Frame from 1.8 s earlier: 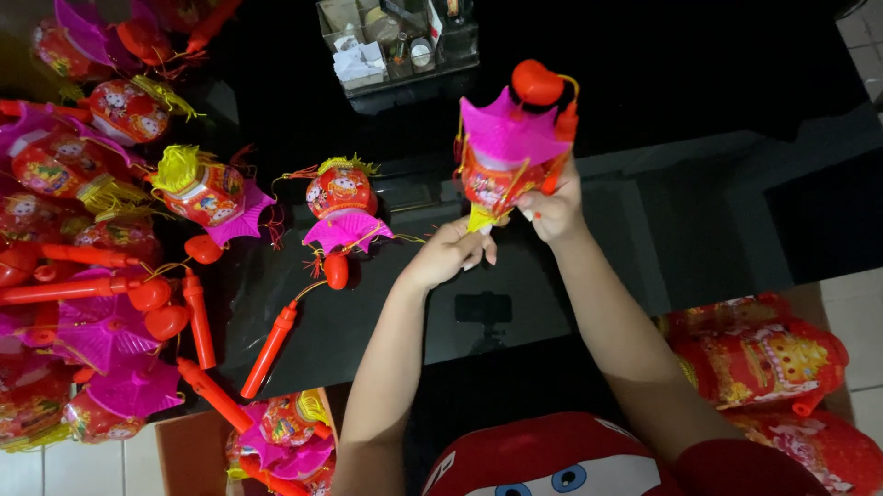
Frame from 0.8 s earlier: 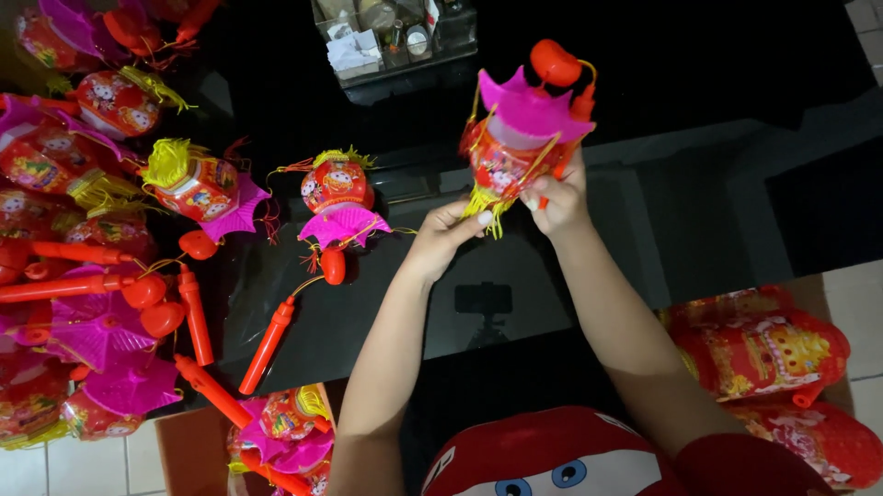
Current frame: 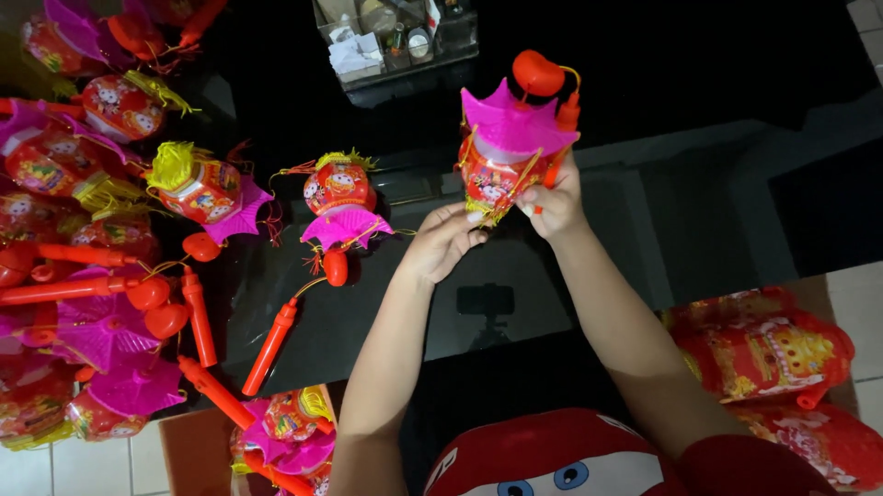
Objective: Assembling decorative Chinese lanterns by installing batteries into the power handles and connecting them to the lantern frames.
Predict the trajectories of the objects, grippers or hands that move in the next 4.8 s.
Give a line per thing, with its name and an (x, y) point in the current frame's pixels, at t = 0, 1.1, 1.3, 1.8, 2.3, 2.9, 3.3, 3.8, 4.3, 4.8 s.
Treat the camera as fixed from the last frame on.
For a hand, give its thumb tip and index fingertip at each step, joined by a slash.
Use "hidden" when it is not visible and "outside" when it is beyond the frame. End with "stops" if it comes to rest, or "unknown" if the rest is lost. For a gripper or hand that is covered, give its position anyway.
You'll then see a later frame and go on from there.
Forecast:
red lantern with pink roof: (505, 156) (483, 163) (488, 158) (513, 165) (503, 168) (460, 193) (458, 202) (460, 254) (456, 235) (448, 239)
red plastic handle tube: (561, 141) (538, 160) (545, 157) (572, 132) (561, 137) (515, 173) (522, 187) (542, 239) (526, 234) (524, 259)
left hand: (478, 216)/(489, 207) (489, 218)/(478, 219) (489, 221)/(478, 226) (453, 203)/(425, 182) (442, 191)/(453, 184) (475, 225)/(451, 181) (451, 217)/(456, 205) (455, 267)/(441, 246) (476, 270)/(431, 251) (516, 286)/(508, 263)
right hand: (520, 191)/(541, 136) (487, 206)/(525, 140) (492, 205)/(530, 137) (530, 199)/(549, 137) (521, 200)/(540, 134) (530, 175)/(496, 155) (529, 172)/(505, 176) (548, 230)/(525, 245) (526, 240)/(517, 220) (536, 262)/(519, 243)

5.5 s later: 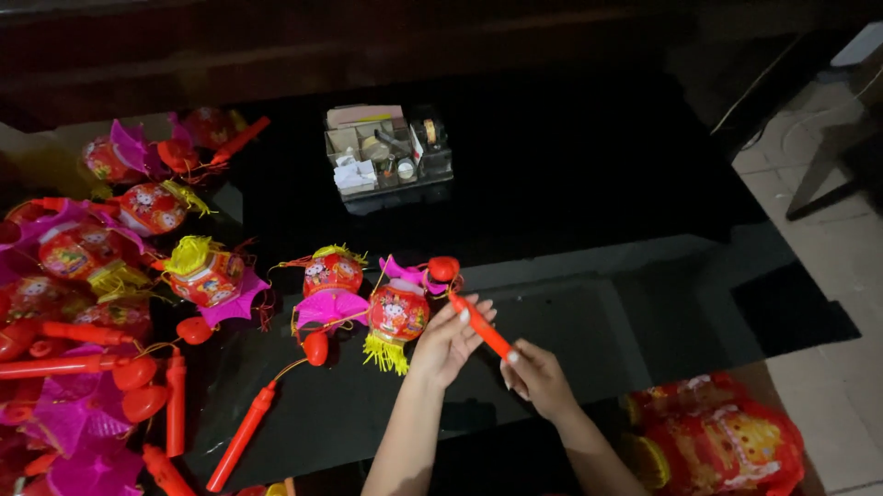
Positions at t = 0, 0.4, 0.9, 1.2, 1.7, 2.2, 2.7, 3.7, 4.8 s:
red plastic handle tube: (484, 329) (497, 336) (499, 329) (496, 329) (500, 329) (502, 329) (502, 330) (501, 330) (478, 356)
left hand: (468, 313)/(476, 298) (469, 315)/(474, 305) (473, 315)/(476, 298) (468, 312)/(473, 297) (470, 312)/(474, 296) (472, 314)/(476, 296) (474, 312)/(477, 296) (473, 310)/(476, 297) (449, 299)/(463, 298)
right hand: (508, 351)/(510, 377) (513, 355)/(516, 351) (529, 340)/(524, 359) (536, 342)/(522, 359) (521, 344)/(526, 339) (518, 343)/(523, 345) (518, 341)/(525, 347) (514, 348)/(523, 334) (480, 381)/(482, 370)

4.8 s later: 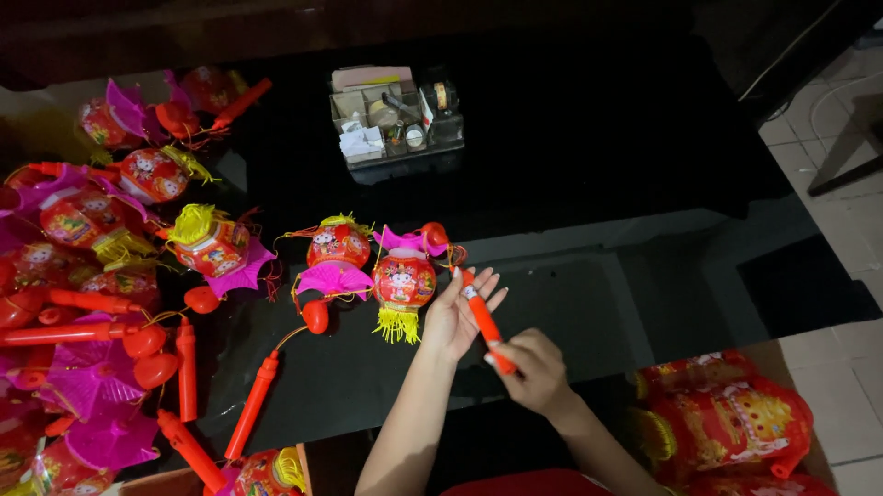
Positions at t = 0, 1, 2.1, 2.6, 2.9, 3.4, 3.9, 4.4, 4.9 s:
red plastic handle tube: (488, 331) (483, 273) (487, 301) (505, 267) (519, 266) (519, 313) (506, 309) (499, 314) (495, 309)
pair of blue and white batteries: (469, 292) (466, 311) (472, 287) (496, 255) (501, 261) stops
left hand: (459, 272)/(473, 272) (461, 268)/(480, 270) (452, 267)/(469, 265) (457, 270)/(473, 266) (467, 276)/(475, 265) (476, 280)/(476, 276) (467, 277)/(472, 269) stops
right hand: (490, 356)/(493, 345) (478, 250)/(484, 246) (468, 305)/(473, 282) (504, 275)/(505, 256) (506, 265)/(511, 243) (503, 320)/(515, 305) (499, 319)/(500, 304) (492, 320)/(495, 308) (489, 312)/(495, 300)

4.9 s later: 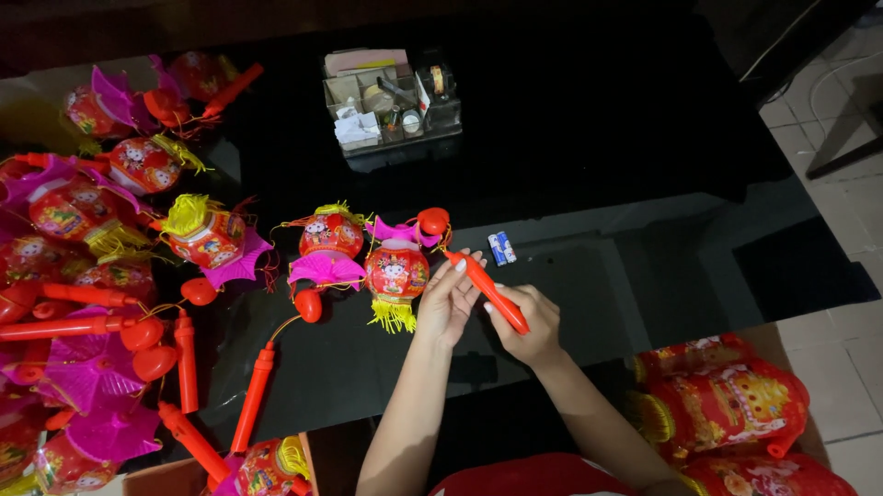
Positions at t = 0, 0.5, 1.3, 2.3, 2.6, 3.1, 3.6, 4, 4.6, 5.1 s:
left hand: (465, 264)/(468, 250) (465, 262)/(471, 250) (460, 261)/(464, 252) (467, 265)/(466, 254) (465, 263)/(463, 252) (471, 263)/(467, 252) (475, 264)/(471, 252) (474, 264)/(469, 249) (477, 266)/(473, 250) (483, 270)/(478, 253)
right hand: (491, 300)/(496, 287) (491, 301)/(498, 287) (493, 299)/(497, 286) (513, 298)/(508, 284) (496, 304)/(508, 295) (500, 303)/(510, 295) (499, 306)/(507, 293) (499, 302)/(510, 291) stops

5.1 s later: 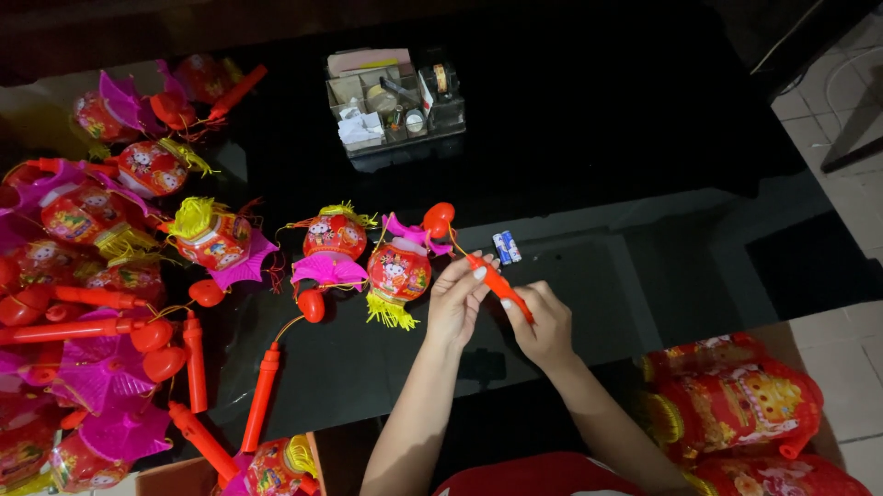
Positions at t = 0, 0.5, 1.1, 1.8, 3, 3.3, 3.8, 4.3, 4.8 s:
red lantern with pink roof: (399, 269) (399, 270) (401, 270) (401, 272) (460, 351) (426, 344) (342, 354) outside outside
red plastic handle tube: (502, 288) (502, 289) (507, 291) (509, 294) (546, 310) (502, 316) (370, 364) (263, 493) outside
left hand: (485, 270)/(480, 254) (488, 274)/(484, 256) (493, 277)/(488, 258) (496, 283)/(489, 263) (490, 423)/(482, 353) (487, 400)/(455, 322) (351, 417)/(276, 384) outside outside
right hand: (504, 299)/(509, 295) (506, 299)/(508, 297) (505, 303)/(511, 286) (503, 303)/(516, 287) (564, 321)/(519, 278) (515, 318)/(485, 304) (379, 367)/(368, 352) outside/(264, 473) (352, 320)/(281, 284)

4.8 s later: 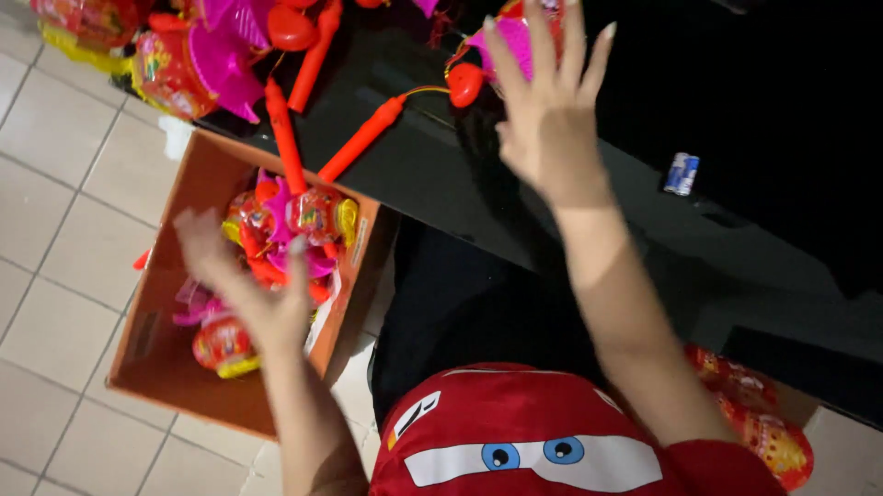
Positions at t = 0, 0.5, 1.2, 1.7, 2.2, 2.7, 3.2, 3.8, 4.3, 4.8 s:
red lantern with pink roof: (524, 34) (555, 46) (834, 164) (755, 221) (771, 194) (731, 160) (700, 188) (735, 150) (634, 112) outside
left hand: (297, 239)/(209, 214) (415, 132)/(404, 116) (729, 140)/(753, 67) (873, 125)/outside (730, 200)/(742, 88) (718, 187)/(706, 73) (664, 158)/(669, 51) (714, 115)/(697, 32) (770, 126)/(790, 74) outside
right hand: (504, 126)/(488, 23) (551, 92)/(532, 64) (697, 239)/(802, 91) (674, 232)/(737, 128) (718, 229)/(754, 151) (718, 209)/(741, 143) (622, 258)/(626, 198) (632, 211)/(598, 199) (630, 229)/(595, 225) (594, 198)/(661, 132)

